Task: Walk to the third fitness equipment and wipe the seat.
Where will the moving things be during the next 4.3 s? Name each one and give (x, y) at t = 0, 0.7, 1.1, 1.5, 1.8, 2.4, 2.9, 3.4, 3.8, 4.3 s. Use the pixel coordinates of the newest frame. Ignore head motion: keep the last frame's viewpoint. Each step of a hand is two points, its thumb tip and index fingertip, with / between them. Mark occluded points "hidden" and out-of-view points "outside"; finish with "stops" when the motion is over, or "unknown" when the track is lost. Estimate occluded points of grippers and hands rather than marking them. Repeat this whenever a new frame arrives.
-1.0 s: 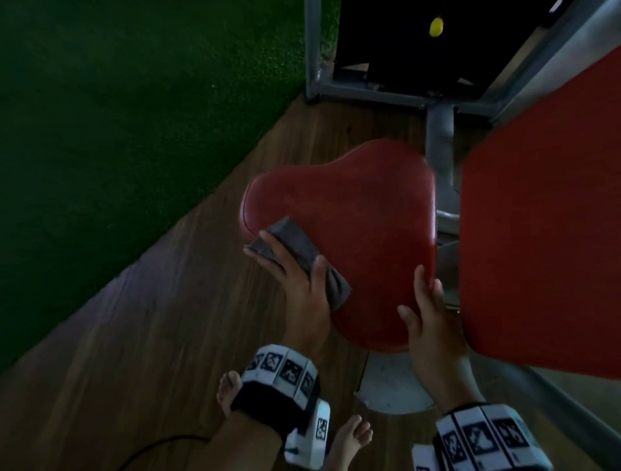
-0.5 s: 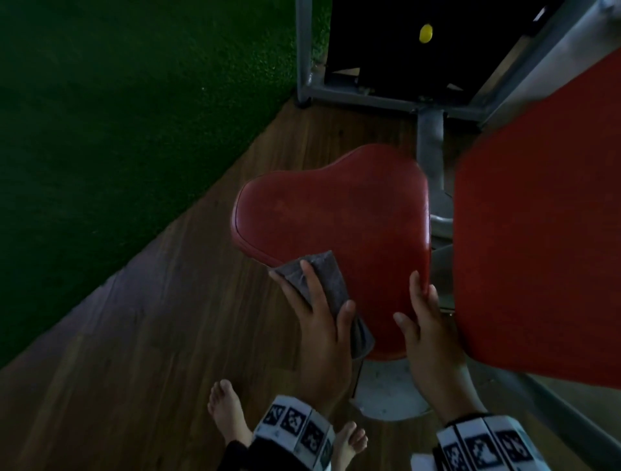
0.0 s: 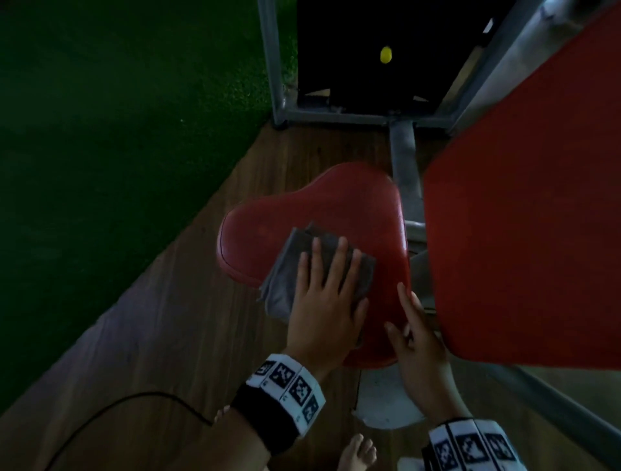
gray folded cloth: (315, 275) (339, 282) (364, 309) (365, 331) (353, 338) (352, 338) (342, 340) (341, 338) (336, 333) (356, 296)
left hand: (367, 300)/(354, 256) (258, 241)/(245, 210) (254, 242)/(243, 207) stops
right hand: (389, 322)/(400, 282) (312, 286)/(332, 251) (360, 316)/(388, 287) (370, 311)/(413, 311) (356, 320)/(400, 319) (364, 320)/(405, 325) (342, 319)/(392, 332) (338, 322)/(389, 332) (315, 322)/(380, 320) (337, 270)/(367, 245)

